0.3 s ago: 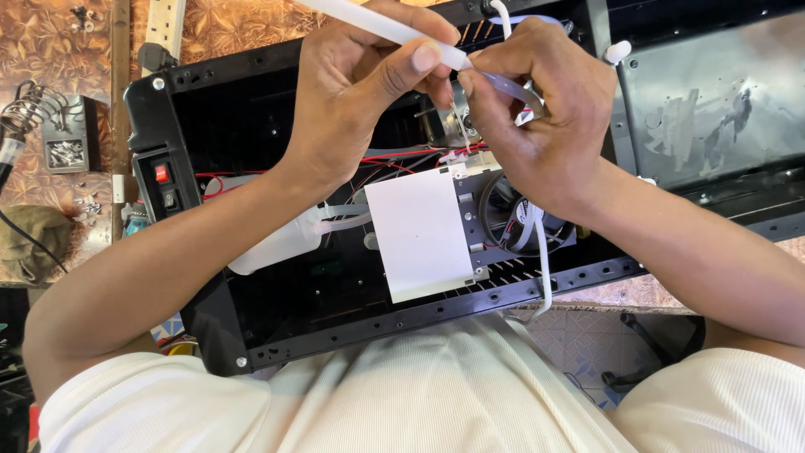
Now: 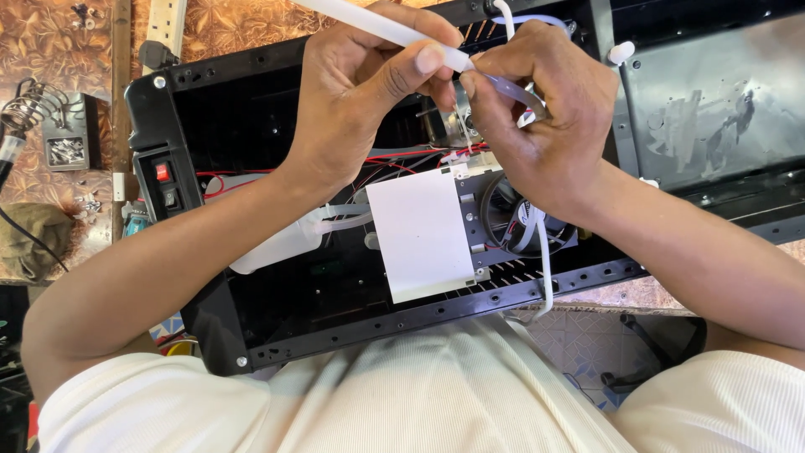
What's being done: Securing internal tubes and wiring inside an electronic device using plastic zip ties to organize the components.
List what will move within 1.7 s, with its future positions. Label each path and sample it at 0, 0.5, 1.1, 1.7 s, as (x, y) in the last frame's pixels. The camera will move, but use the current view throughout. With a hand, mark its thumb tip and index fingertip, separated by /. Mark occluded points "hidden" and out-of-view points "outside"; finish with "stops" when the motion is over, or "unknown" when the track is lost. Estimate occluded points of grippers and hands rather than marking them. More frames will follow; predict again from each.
right hand: (471, 68)/(487, 85) (470, 67)/(482, 88) (463, 65)/(481, 57) (477, 61)/(486, 67)

